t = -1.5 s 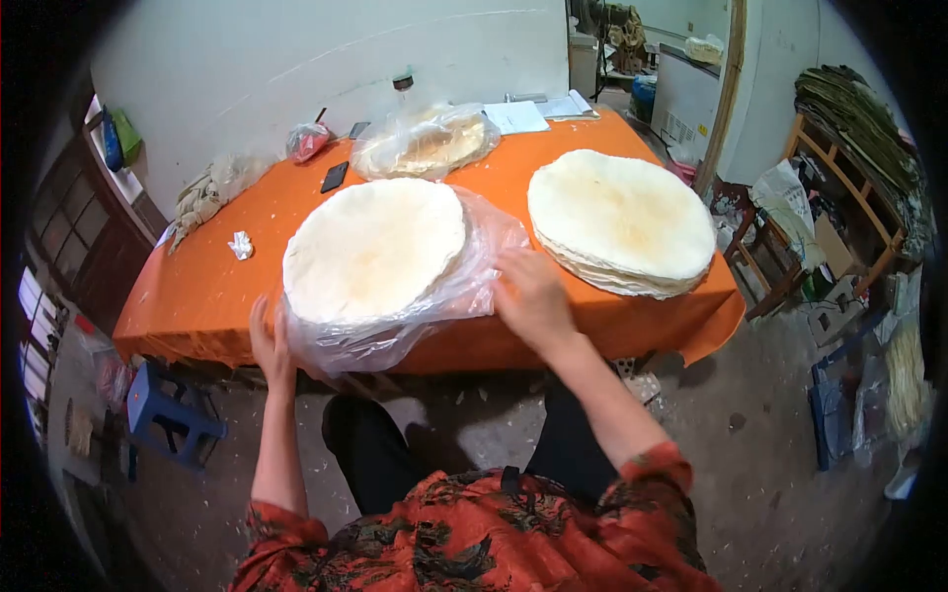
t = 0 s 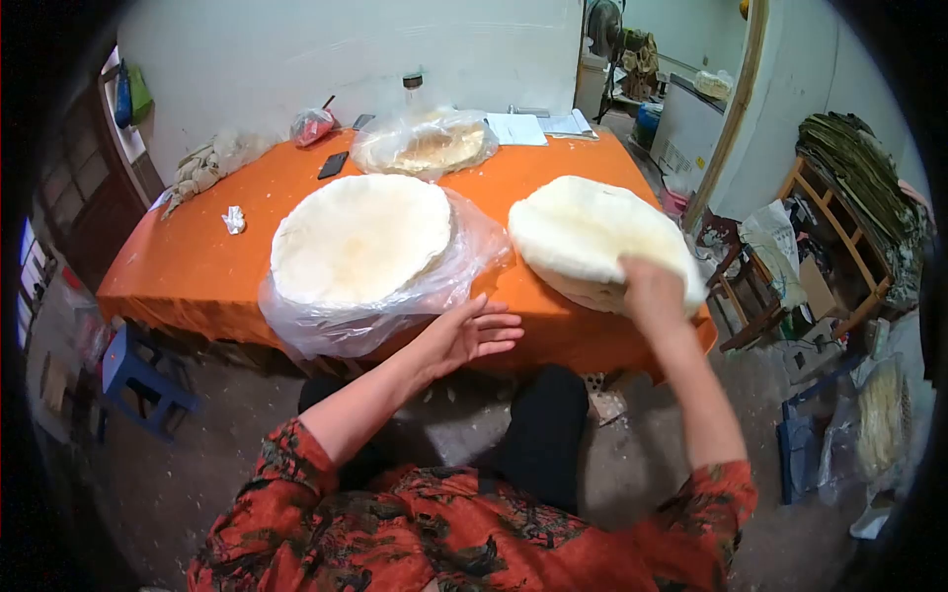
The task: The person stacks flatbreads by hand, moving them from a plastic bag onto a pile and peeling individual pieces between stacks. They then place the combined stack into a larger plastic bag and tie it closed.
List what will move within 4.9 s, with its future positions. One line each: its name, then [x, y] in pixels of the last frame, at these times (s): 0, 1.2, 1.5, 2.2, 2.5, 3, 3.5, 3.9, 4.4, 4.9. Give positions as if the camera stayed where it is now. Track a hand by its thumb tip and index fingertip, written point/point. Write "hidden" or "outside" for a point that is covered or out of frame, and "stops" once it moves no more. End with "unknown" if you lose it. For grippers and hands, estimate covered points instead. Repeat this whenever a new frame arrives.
small stack of round flatbreads: [604, 234] [606, 309] [616, 302] [347, 182] [347, 235] [346, 237] [357, 235] stops
thick stack of round flatbreads: [592, 289] [592, 289] [592, 289] [592, 289] [592, 289] [592, 289] [592, 289] [592, 289] [592, 289] [603, 241]
left hand: [484, 296]/[505, 310] [522, 269]/[530, 261] [532, 282]/[542, 251] [260, 189]/[275, 175] [283, 257]/[283, 245] [286, 263]/[278, 252] [302, 254]/[282, 234] [294, 253]/[274, 234] [276, 296]/[274, 278] [437, 365]/[445, 347]
right hand: [634, 277]/[628, 275] [698, 338]/[687, 323] [703, 327]/[701, 304] [439, 166]/[445, 141] [423, 239]/[431, 206] [415, 240]/[424, 207] [422, 216]/[440, 193] [428, 220]/[445, 195] [581, 289]/[588, 260] [591, 283]/[591, 272]

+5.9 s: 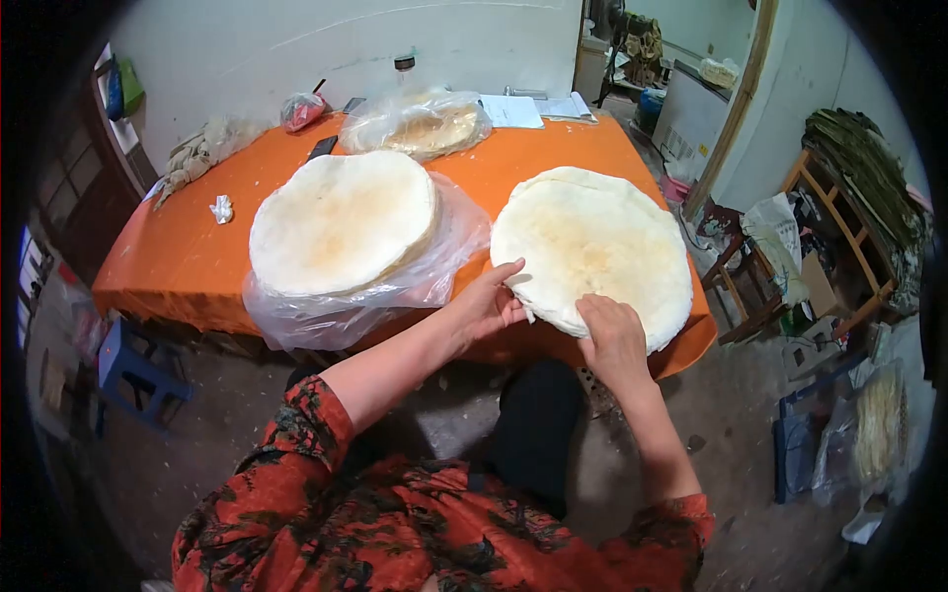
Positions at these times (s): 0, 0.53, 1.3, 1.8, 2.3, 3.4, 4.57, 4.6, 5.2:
thick stack of round flatbreads: [591, 259] [597, 261] [640, 400] [636, 422] [642, 180] [597, 233] stops
left hand: [518, 257]/[533, 266] [533, 246]/[532, 242] [552, 399]/[580, 360] [524, 415]/[565, 370] [522, 151]/[538, 133] [524, 243]/[518, 242] [530, 248]/[524, 247] stops
right hand: [590, 324]/[588, 306] [673, 303]/[667, 298] [732, 409]/[734, 369] [730, 428]/[738, 379] [737, 190]/[734, 165] [670, 252]/[686, 249] [660, 242]/[661, 242] [660, 244]/[661, 243] [665, 259]/[670, 265]

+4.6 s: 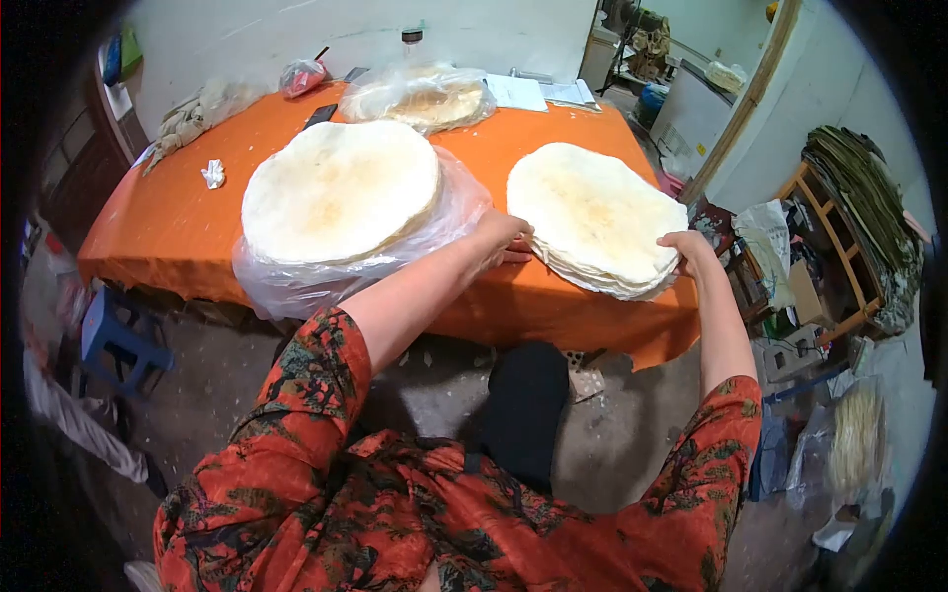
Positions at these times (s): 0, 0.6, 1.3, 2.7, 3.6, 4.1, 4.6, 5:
thick stack of round flatbreads: [597, 218] [597, 217] [627, 231] [420, 129] [338, 185] [330, 186] stops
left hand: [532, 229]/[525, 227] [532, 229]/[528, 230] [524, 215]/[540, 261] [266, 126]/[302, 103] [251, 209]/[233, 195] [297, 254]/[291, 224] [282, 485]/[286, 479] [299, 486]/[301, 483]
right hand: [658, 236]/[659, 235] [660, 251]/[665, 257] [706, 243]/[703, 238] [536, 120]/[535, 97] [414, 172]/[431, 150] [411, 175]/[430, 147] [511, 262]/[518, 246] [512, 256]/[519, 240]

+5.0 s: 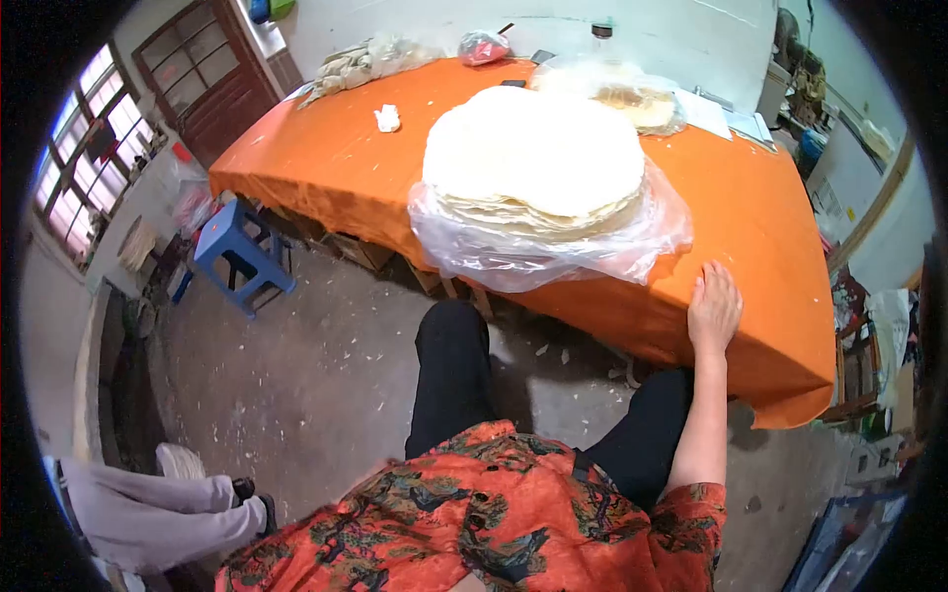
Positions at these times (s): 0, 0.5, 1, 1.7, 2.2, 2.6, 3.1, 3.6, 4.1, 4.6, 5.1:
large clear plastic bag: [541, 252] [539, 254] [536, 245] [524, 227] [529, 199] [545, 210] [550, 216] [557, 203] [555, 196] [502, 136] [526, 130]
left hand: [394, 440]/[397, 438] [413, 302]/[413, 295] [429, 231]/[443, 230] [442, 225]/[432, 211] [392, 136]/[401, 131] [409, 124]/[411, 130] [444, 145]/[439, 149] [465, 107]/[474, 97] [446, 72]/[449, 71] [355, 48]/[353, 43] [335, 37]/[334, 29]
right hand: [701, 281]/[710, 266] [589, 259]/[594, 240] [565, 265]/[563, 226] [540, 174]/[531, 174] [639, 160]/[642, 149] [651, 147]/[654, 133] [633, 144]/[630, 147] [626, 119]/[626, 120] [623, 70]/[627, 73] [605, 46]/[607, 39] [745, 27]/[738, 17]

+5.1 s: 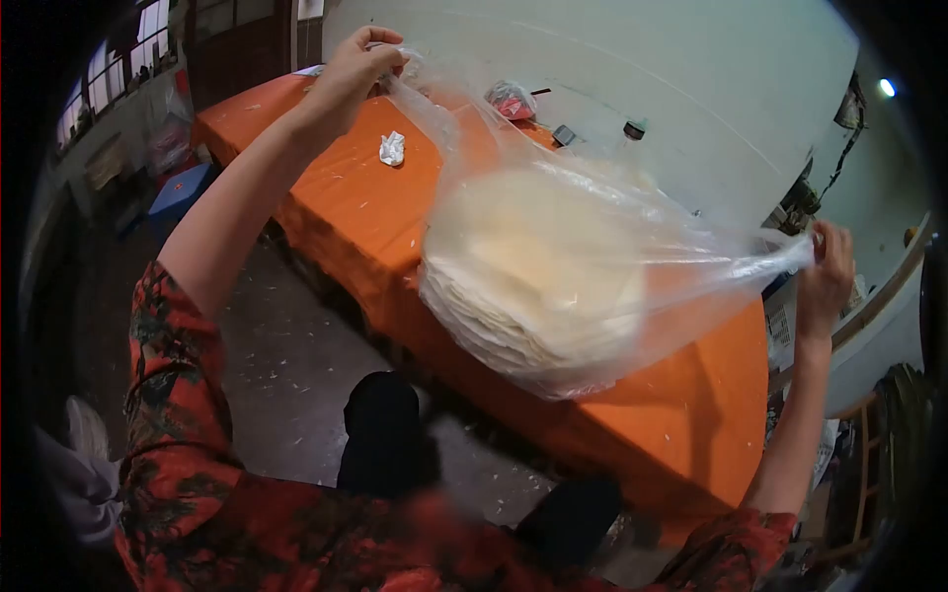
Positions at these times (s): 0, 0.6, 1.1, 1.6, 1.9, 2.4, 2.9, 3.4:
thick stack of round flatbreads: [536, 266] [536, 266] [536, 266] [566, 315] [564, 314] [581, 392] stops
large clear plastic bag: [555, 252] [556, 257] [570, 255] [597, 258] [585, 281] [573, 394] [559, 398] [560, 386]
left hand: [402, 54]/[403, 41] [416, 36]/[426, 49] outside outside [578, 14]/[576, 25] [549, 319]/[569, 261] [615, 240]/[652, 242] [628, 260]/[655, 230]
right hand: [807, 242]/[807, 233] [764, 299]/[755, 292] [801, 227]/[791, 211] [849, 208]/[841, 195] [804, 244]/[799, 226] [661, 453]/[658, 446] [691, 383]/[690, 369] [654, 311]/[654, 298]

